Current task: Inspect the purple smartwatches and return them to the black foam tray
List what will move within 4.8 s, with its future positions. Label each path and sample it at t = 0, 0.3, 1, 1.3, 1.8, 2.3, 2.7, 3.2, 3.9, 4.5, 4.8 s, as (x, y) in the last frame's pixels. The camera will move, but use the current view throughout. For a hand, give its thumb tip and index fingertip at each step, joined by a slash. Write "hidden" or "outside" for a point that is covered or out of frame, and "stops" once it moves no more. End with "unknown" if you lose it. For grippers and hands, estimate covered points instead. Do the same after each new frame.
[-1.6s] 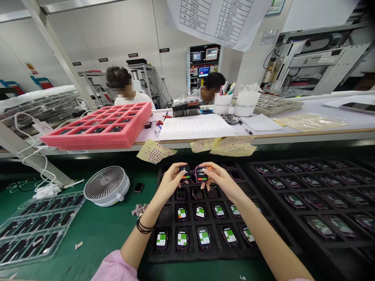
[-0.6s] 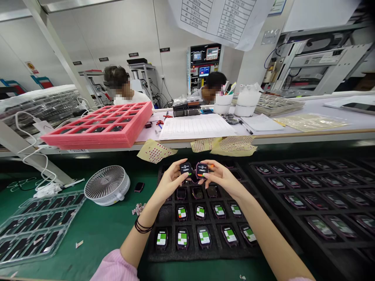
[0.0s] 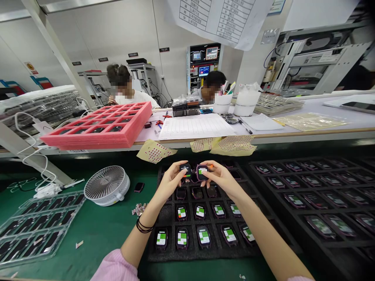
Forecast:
right hand: (202, 171)/(200, 166) (204, 167)/(200, 167) (204, 167)/(200, 168) (203, 168)/(200, 168) (200, 174)/(198, 167) (199, 179)/(197, 167) (200, 177)/(199, 167) (202, 168)/(201, 168) (200, 174)/(200, 167) stops

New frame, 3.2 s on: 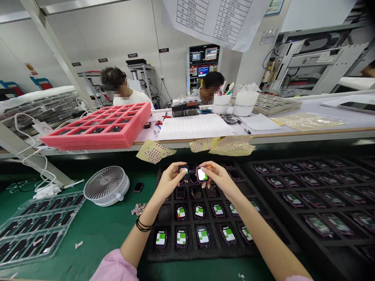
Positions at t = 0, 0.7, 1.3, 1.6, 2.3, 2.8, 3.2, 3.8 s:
right hand: (201, 168)/(200, 168) (199, 174)/(199, 167) (199, 174)/(199, 167) (200, 172)/(199, 168) (203, 166)/(200, 169) (199, 176)/(197, 167) (202, 168)/(200, 167) (201, 176)/(198, 164)

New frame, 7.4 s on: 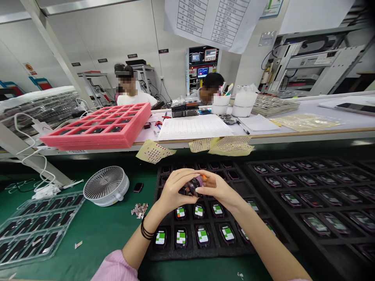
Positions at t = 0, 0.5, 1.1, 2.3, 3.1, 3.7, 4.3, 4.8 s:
orange stick tool: (204, 178) (219, 180) (245, 184) (240, 190) (250, 188) (248, 191) (207, 179) (208, 177)
right hand: (196, 192)/(191, 175) (229, 165)/(216, 163) (255, 181)/(233, 185) (228, 185)/(216, 192) (237, 182)/(224, 189) (232, 184)/(220, 190) (189, 188)/(206, 185) (195, 181)/(209, 183)

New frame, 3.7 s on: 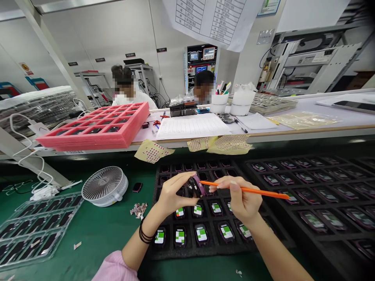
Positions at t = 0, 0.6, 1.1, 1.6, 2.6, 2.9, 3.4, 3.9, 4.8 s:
dark-cased smartwatch: (193, 187) (189, 182) (187, 180) (179, 169) (228, 187) (215, 190) (193, 195) stops
purple smartwatch: (199, 185) (196, 181) (195, 179) (197, 175) (243, 187) (208, 194) stops
purple smartwatch: (137, 187) (137, 187) (137, 187) (137, 187) (137, 187) (137, 187) (137, 190) (140, 194) (184, 190)
orange stick tool: (244, 190) (205, 178) (206, 176) (211, 173) (250, 178) (247, 189) (222, 183) (214, 187) (235, 206)
left hand: (196, 193)/(198, 176) (193, 187)/(195, 173) (199, 188)/(193, 171) (185, 176)/(179, 160) (231, 194)/(233, 183) (210, 193)/(217, 187) (139, 193)/(138, 187) (146, 188)/(146, 188) (190, 173)/(190, 175)
right hand: (229, 183)/(217, 190) (186, 188)/(203, 184) (193, 180)/(207, 182) (200, 171)/(209, 177) (236, 180)/(245, 182) (237, 192)/(242, 193) (211, 181)/(215, 190) (201, 176)/(195, 186) (212, 187)/(203, 201)

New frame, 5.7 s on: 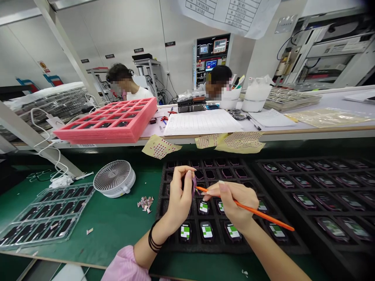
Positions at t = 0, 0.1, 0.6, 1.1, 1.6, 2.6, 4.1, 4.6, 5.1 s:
purple smartwatch: (193, 183) (193, 184) (194, 184) (193, 184) (194, 183) (152, 184) (156, 184) stops
orange stick tool: (246, 208) (245, 209) (248, 207) (245, 207) (245, 207) (256, 192) (184, 198) stops
left hand: (189, 172)/(194, 172) (190, 172)/(194, 173) (190, 172)/(195, 172) (190, 172)/(195, 172) (191, 173)/(196, 173) (157, 181)/(157, 178) (220, 149)/(221, 141) (227, 150)/(228, 148) (236, 151)/(229, 157)
right hand: (219, 183)/(206, 197) (219, 184)/(207, 198) (219, 182)/(206, 197) (219, 183)/(205, 197) (220, 182)/(204, 195) (225, 173)/(217, 188) (234, 152)/(230, 148) (240, 151)/(235, 145) (241, 151)/(235, 147)

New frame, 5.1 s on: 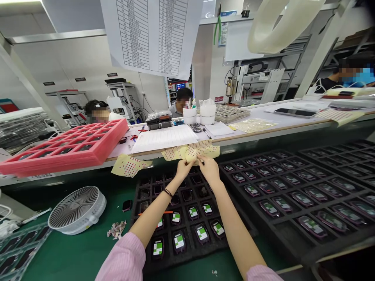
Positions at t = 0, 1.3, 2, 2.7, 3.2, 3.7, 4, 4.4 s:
purple smartwatch: (127, 205) (127, 205) (127, 205) (127, 205) (122, 209) (129, 186) (145, 194) (143, 199)
left hand: (196, 160)/(192, 166) (194, 161)/(194, 163) (194, 160)/(194, 163) (191, 172)/(193, 168) (123, 215)/(128, 203) (134, 193)/(129, 179) (155, 206)/(146, 180) (154, 212)/(144, 185)
right hand: (199, 160)/(195, 157) (198, 160)/(195, 159) (197, 159)/(195, 159) (200, 159)/(198, 160) (196, 159)/(195, 159) (178, 170)/(172, 169) (166, 188)/(156, 186) (162, 194)/(150, 192)

